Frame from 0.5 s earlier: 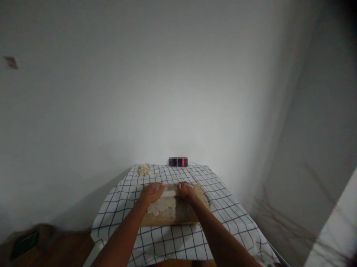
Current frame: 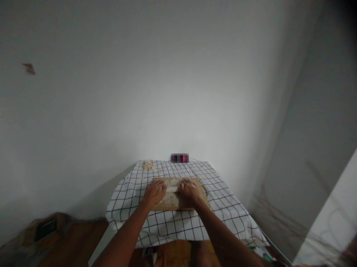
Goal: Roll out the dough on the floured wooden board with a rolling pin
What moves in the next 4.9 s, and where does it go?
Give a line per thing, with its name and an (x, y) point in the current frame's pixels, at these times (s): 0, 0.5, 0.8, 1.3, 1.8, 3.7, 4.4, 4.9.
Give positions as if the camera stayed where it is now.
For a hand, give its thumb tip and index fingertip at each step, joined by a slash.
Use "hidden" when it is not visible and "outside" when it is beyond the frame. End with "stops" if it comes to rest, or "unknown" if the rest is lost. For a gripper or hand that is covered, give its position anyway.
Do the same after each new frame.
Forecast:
wooden rolling pin: (172, 189) (172, 196) (172, 198) (161, 201) (169, 196) (176, 192) (182, 198) (181, 197)
left hand: (164, 185)/(166, 184) (164, 199)/(167, 194) (161, 199)/(167, 195) (154, 191)/(160, 188) (167, 182)/(170, 180) (180, 178)/(184, 179) stops

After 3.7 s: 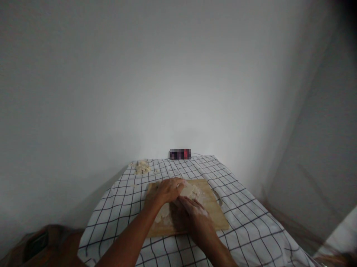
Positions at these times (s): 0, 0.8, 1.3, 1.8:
wooden rolling pin: (178, 203) (186, 209) (185, 210) (186, 207)
right hand: (181, 209)/(174, 198) (177, 167)/(176, 164) (174, 165)/(173, 161) (189, 194)/(189, 198)

